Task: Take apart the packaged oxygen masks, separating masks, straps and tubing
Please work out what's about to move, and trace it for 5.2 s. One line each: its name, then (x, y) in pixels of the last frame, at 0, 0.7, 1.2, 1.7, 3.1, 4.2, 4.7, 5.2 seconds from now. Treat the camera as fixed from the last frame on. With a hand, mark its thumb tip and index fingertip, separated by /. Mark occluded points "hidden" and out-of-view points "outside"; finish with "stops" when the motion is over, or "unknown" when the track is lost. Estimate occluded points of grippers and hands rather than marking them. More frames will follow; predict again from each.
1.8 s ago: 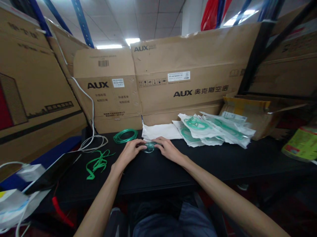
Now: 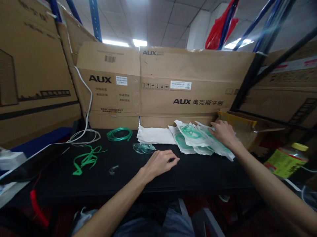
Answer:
white and clear packaging pouch: (213, 134) (209, 110) (146, 118) (146, 122) (143, 124) (158, 134) stops
clear green oxygen mask: hidden hidden (145, 114) (144, 117) (188, 106) (189, 111) stops
coiled green tubing: hidden hidden (155, 117) (154, 121) (185, 119) stops
green elastic strap: hidden hidden (146, 112) (145, 114) (179, 115) stops
left hand: (178, 159)/(179, 161) (179, 159)/(181, 160) (155, 120)/(156, 119) (149, 123)/(148, 120) (136, 123)/(138, 124) (146, 127)/(145, 124) (164, 137)/(162, 134) (170, 137)/(167, 134)
right hand: (209, 127)/(210, 127) (216, 110)/(214, 112) (156, 134)/(150, 126) (169, 128)/(168, 131) (188, 123)/(190, 126) stops

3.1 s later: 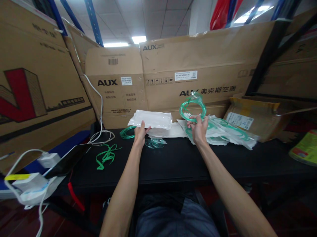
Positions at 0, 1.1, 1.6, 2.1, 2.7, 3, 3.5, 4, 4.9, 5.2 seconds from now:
white and clear packaging pouch: (151, 120) (167, 129) stops
clear green oxygen mask: (195, 96) (196, 101) (198, 100) (196, 100) (174, 138) (177, 146) (179, 145) (173, 150) (173, 156) (172, 155)
coiled green tubing: (193, 111) (191, 112) (192, 110) (191, 111) (186, 152) (189, 160) (192, 160) (191, 167) stops
green elastic strap: (186, 107) (191, 107) (195, 106) (193, 105) (167, 153) (172, 161) (178, 160) (177, 169) (178, 173) (176, 172)
left hand: (144, 120)/(146, 121) (155, 123)/(153, 120) (173, 131)/(171, 128) (179, 131)/(176, 127) (163, 139)/(164, 135) (170, 151)/(171, 147) (175, 148)/(176, 145) (171, 144)/(172, 143) (175, 152)/(177, 155) (175, 154)/(176, 154)
right hand: (196, 114)/(199, 117) (197, 112)/(198, 116) (198, 113)/(198, 116) (196, 113)/(198, 116) (196, 145)/(197, 149) (197, 153)/(197, 156) (193, 144)/(189, 145) (182, 148)/(179, 149) (180, 151)/(177, 156) (181, 151)/(178, 157)

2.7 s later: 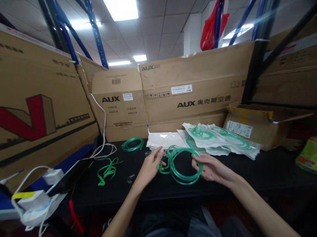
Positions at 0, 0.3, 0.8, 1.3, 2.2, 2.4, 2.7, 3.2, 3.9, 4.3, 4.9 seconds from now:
clear green oxygen mask: (173, 151) (177, 158) (179, 157) (174, 163) (174, 169) (172, 168) (171, 168) (168, 169) (155, 168) (151, 168) (151, 168)
coiled green tubing: (186, 165) (190, 173) (194, 172) (193, 181) (192, 184) stops
green elastic strap: (164, 168) (171, 175) (176, 174) (175, 184) (175, 188) (173, 187) (172, 188) (173, 192) (166, 188) (161, 187) (161, 187)
left hand: (163, 151)/(163, 147) (170, 164)/(171, 159) (175, 161)/(176, 157) (171, 156)/(172, 156) (175, 165)/(178, 168) (176, 167)/(177, 167) (175, 167)/(177, 167) (173, 167)/(175, 168) (158, 160)/(159, 161) (179, 170)/(178, 161) (180, 169)/(181, 166)
right hand: (194, 157)/(196, 162) (197, 165)/(198, 169) (193, 156)/(190, 156) (182, 160)/(179, 161) (180, 164)/(178, 169) (181, 163)/(179, 170) (180, 164)/(177, 170) (177, 165)/(177, 170) (176, 168)/(172, 167) (182, 161)/(178, 160) (190, 167)/(187, 167)

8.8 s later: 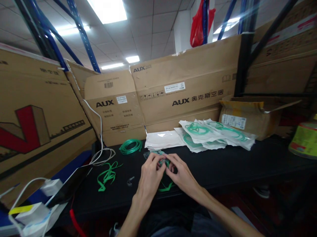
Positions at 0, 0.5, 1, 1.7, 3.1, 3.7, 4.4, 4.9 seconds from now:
clear green oxygen mask: (163, 163) (166, 158) (169, 158) (169, 162) (169, 161) (172, 158) (171, 157) (169, 158)
green elastic strap: (167, 186) (167, 176) (163, 173) (155, 171) (158, 171) (160, 168) (160, 166) (158, 166)
left hand: (164, 163)/(167, 159) (157, 156)/(159, 161) (163, 160)/(164, 157) (164, 161)/(162, 165) (166, 164)/(165, 172) (161, 159)/(162, 159) (167, 164)/(171, 167) (165, 162)/(165, 168)
right hand: (168, 168)/(161, 157) (171, 160)/(169, 158) (169, 162)/(167, 151) (166, 164)/(162, 158) (170, 160)/(165, 156) (170, 159)/(168, 152) (171, 159)/(168, 151) (167, 162)/(165, 155)

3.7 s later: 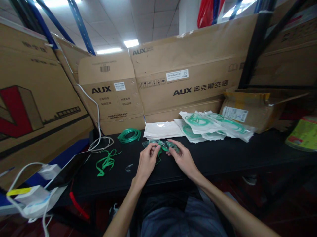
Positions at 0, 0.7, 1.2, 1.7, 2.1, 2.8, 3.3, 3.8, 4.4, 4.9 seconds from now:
clear green oxygen mask: (170, 147) (170, 146) (167, 147) (166, 149) (166, 150) (164, 149) (162, 154) (159, 159) (160, 152) (157, 154)
green elastic strap: (159, 155) (159, 153) (157, 154) (157, 156) (161, 160) (160, 159) (157, 162) (127, 149) (109, 156) (109, 159)
left hand: (160, 147)/(160, 148) (166, 152)/(169, 156) (164, 150)/(163, 156) (165, 154)/(166, 160) (163, 149)/(166, 157) (159, 148)/(162, 145) (158, 150)/(160, 153) (121, 135)/(123, 137) (109, 150)/(107, 152) (147, 148)/(148, 145)
right hand: (169, 148)/(167, 141) (170, 148)/(167, 140) (166, 150)/(164, 144) (167, 150)/(166, 158) (166, 151)/(161, 151) (166, 151)/(161, 151) (164, 155)/(159, 156) (162, 161)/(158, 165) (163, 154)/(161, 159) (163, 156)/(160, 158)

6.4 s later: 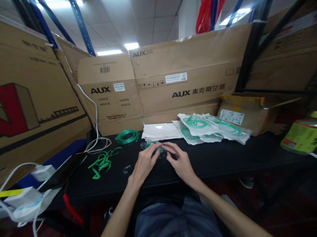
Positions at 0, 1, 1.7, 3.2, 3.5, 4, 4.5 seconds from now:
clear green oxygen mask: (162, 152) (160, 155) (164, 152) (169, 152) (169, 153) stops
left hand: (160, 151)/(163, 145) (158, 149)/(160, 148) (161, 149)/(163, 150) (164, 151)/(166, 152) (164, 151)/(165, 152) (165, 152)/(165, 153) (164, 152)/(164, 149)

